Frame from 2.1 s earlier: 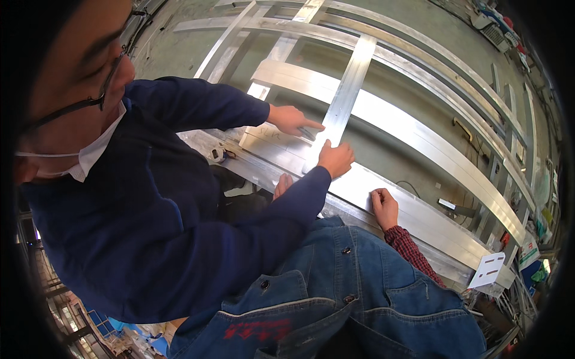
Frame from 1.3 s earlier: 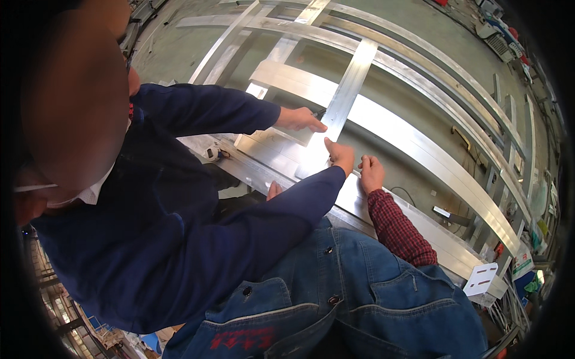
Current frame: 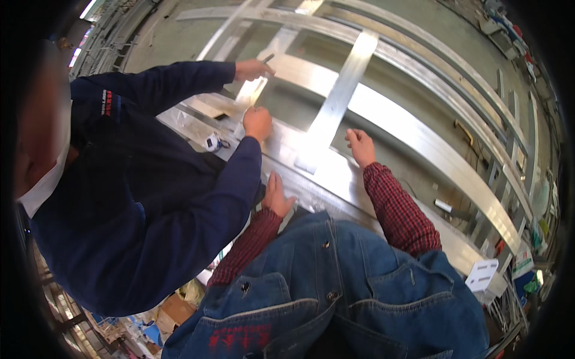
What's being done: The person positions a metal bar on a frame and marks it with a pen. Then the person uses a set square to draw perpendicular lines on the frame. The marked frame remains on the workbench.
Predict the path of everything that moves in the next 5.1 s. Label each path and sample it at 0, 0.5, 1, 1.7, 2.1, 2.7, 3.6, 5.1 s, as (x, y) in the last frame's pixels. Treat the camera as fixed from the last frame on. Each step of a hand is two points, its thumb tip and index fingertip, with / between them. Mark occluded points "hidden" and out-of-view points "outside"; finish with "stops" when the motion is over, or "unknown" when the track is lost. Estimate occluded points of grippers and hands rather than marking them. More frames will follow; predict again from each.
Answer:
short flat aluminium bar: (338, 99) (337, 95) (323, 77) (310, 76) (312, 77) (310, 112) (261, 143) (375, 354)
black marker pen: (268, 59) (268, 59) (268, 59) (268, 59) (268, 59) hidden hidden outside
left hand: (293, 195)/(277, 171) (296, 199)/(278, 174) (298, 201)/(280, 176) (298, 202)/(281, 178) (293, 196)/(276, 178) (293, 199)/(260, 179) (292, 241)/(269, 234) (414, 330)/(411, 336)
right hand: (348, 130)/(348, 134) (330, 121)/(329, 123) (316, 101)/(316, 105) (305, 102)/(304, 104) (306, 101)/(306, 102) (308, 144)/(308, 144) (279, 202)/(279, 196) outside/(284, 358)

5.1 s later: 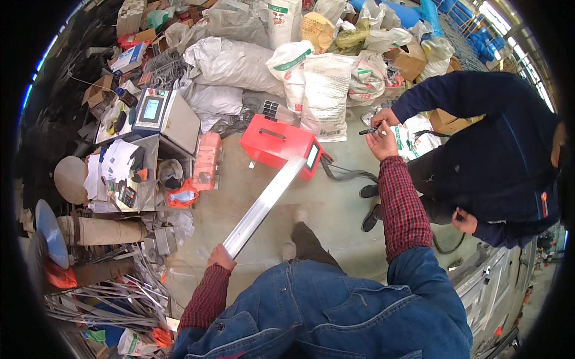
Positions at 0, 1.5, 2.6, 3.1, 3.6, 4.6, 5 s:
short flat aluminium bar: (264, 205) (247, 139) (247, 139) (247, 139) (247, 139) hidden hidden
black marker pen: (370, 131) (266, 198) (105, 179) hidden hidden hidden hidden
left hand: (234, 262)/(222, 248) (243, 181)/(246, 187) (48, 186)/(46, 174) (103, 199)/(106, 196) (172, 227)/(183, 237) (186, 228)/(199, 228) (210, 239)/(224, 238)
right hand: (383, 121)/(376, 127) (248, 180)/(249, 183) (116, 178)/(116, 176) (146, 175)/(155, 170) (145, 167)/(147, 161) (113, 177)/(114, 177) (127, 163)/(127, 162)

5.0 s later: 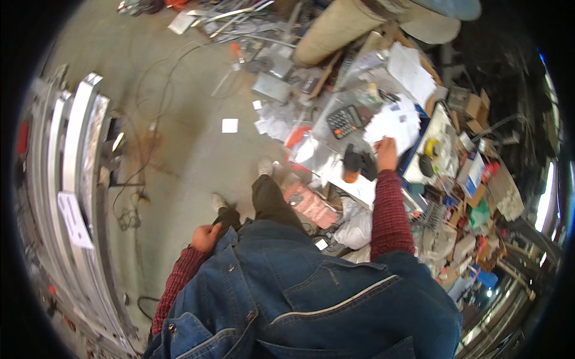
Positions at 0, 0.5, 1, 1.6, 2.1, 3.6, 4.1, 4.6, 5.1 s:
metal triangular set square: (311, 152) (311, 152) (273, 156) (145, 301) (136, 291) (124, 245) (89, 191) (109, 51) (114, 48)
white paper sheet with bar drawings: (75, 220) (75, 220) (75, 220) (75, 220) (75, 217) (361, 168) (301, 216) hidden hidden
left hand: (220, 226)/(215, 236) (223, 246)/(221, 255) (204, 235)/(198, 230) (147, 297)/(145, 293) (149, 285)/(150, 286) (136, 244)/(134, 234) (85, 207)/(89, 193) (81, 176)/(64, 170) (86, 172)/(69, 164)
right hand: (380, 142)/(380, 141) (317, 185)/(321, 176) (290, 181)/(293, 181) (135, 264)/(138, 257) (88, 196)/(95, 195) (313, 183)/(316, 176) (115, 182)/(120, 182) (113, 71)/(118, 74) (115, 47)/(122, 49)

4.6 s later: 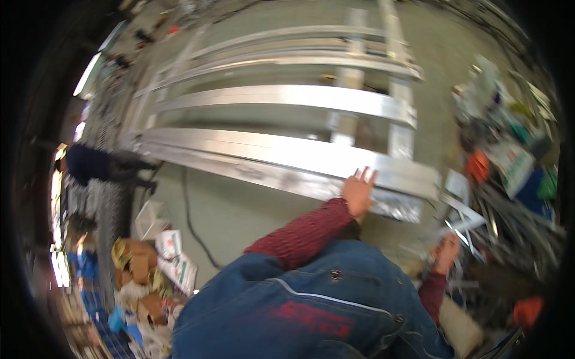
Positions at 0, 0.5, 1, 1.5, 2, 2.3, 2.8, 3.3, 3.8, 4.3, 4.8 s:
metal triangular set square: (464, 221) (459, 193) (451, 194) (447, 184) (447, 184) (450, 184) (447, 185) (447, 185) (427, 191) (420, 184) (416, 183)
thin red pencil: hidden hidden hidden hidden hidden hidden hidden hidden (433, 207) (439, 224) (444, 207)
left hand: (370, 203)/(373, 173) (363, 189)/(367, 156) (358, 191)/(368, 160) (359, 191)/(369, 157) (356, 191)/(371, 158) (354, 190)/(373, 159) (354, 192)/(373, 159) (372, 191)/(382, 156) (427, 189)/(428, 186) (412, 209)/(414, 203) (408, 208)/(413, 201)
right hand: (448, 232)/(445, 237) (461, 204)/(458, 205) (450, 205)/(449, 207) (447, 194)/(446, 197) (448, 193)/(448, 196) (448, 193)/(448, 196) (448, 195)/(447, 198) (450, 195)/(448, 198) (435, 200)/(430, 202) (450, 211)/(441, 212) (443, 204)/(441, 204)

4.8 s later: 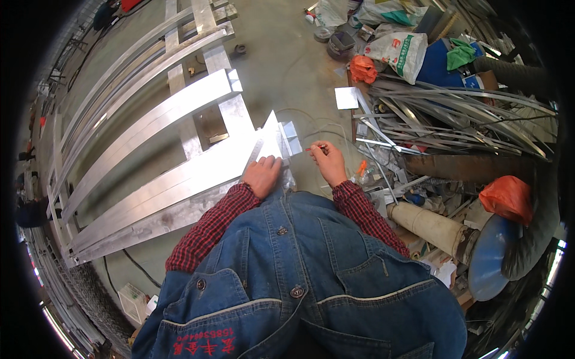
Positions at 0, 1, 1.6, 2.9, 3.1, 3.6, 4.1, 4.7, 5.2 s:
metal triangular set square: (269, 144) (269, 144) (270, 144) (271, 144) (270, 144) (262, 146) (246, 151) stops
thin red pencil: (316, 148) (307, 142) (297, 136) (285, 128) (289, 141) (308, 160) (290, 154) (281, 150) (273, 144)
left hand: (276, 174)/(277, 163) (275, 173)/(277, 165) (274, 173)/(277, 163) (274, 174)/(278, 164) (274, 174)/(279, 165) (268, 175)/(270, 166) (255, 178)/(256, 170) stops
right hand: (312, 146)/(311, 147) (307, 142)/(306, 141) (299, 141)/(296, 132) (290, 138)/(284, 127) (295, 148)/(290, 140) (310, 162)/(307, 160) (289, 157)/(288, 153) (284, 153)/(282, 147) (279, 156)/(274, 142)

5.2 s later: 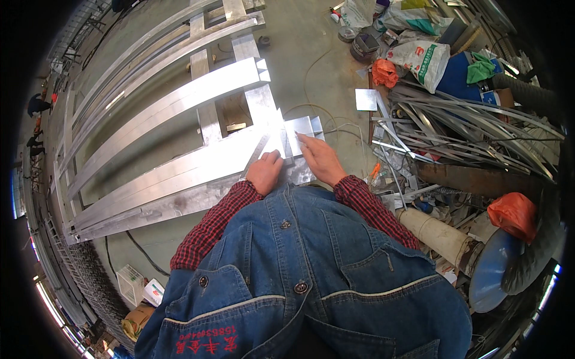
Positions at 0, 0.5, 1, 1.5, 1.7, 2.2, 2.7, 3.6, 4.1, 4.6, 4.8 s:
metal triangular set square: (273, 141) (273, 141) (274, 141) (268, 143) (255, 147) stops
thin red pencil: (299, 136) (288, 127) (288, 128) (306, 166) (297, 154) (294, 152) (287, 147) (271, 136) (266, 133) (266, 133) (271, 129)
left hand: (277, 170)/(280, 161) (276, 173)/(280, 162) (278, 170)/(280, 164) (275, 171)/(276, 163) (262, 175)/(263, 166) (257, 176)/(258, 168) stops
right hand: (304, 149)/(300, 135) (294, 143)/(289, 128) (294, 146)/(290, 133) (307, 170)/(306, 167) (304, 159)/(302, 153) (291, 155)/(290, 150) (289, 152)/(289, 145) (277, 152)/(271, 137) (274, 148)/(267, 135) (275, 150)/(267, 136) (277, 147)/(272, 132)

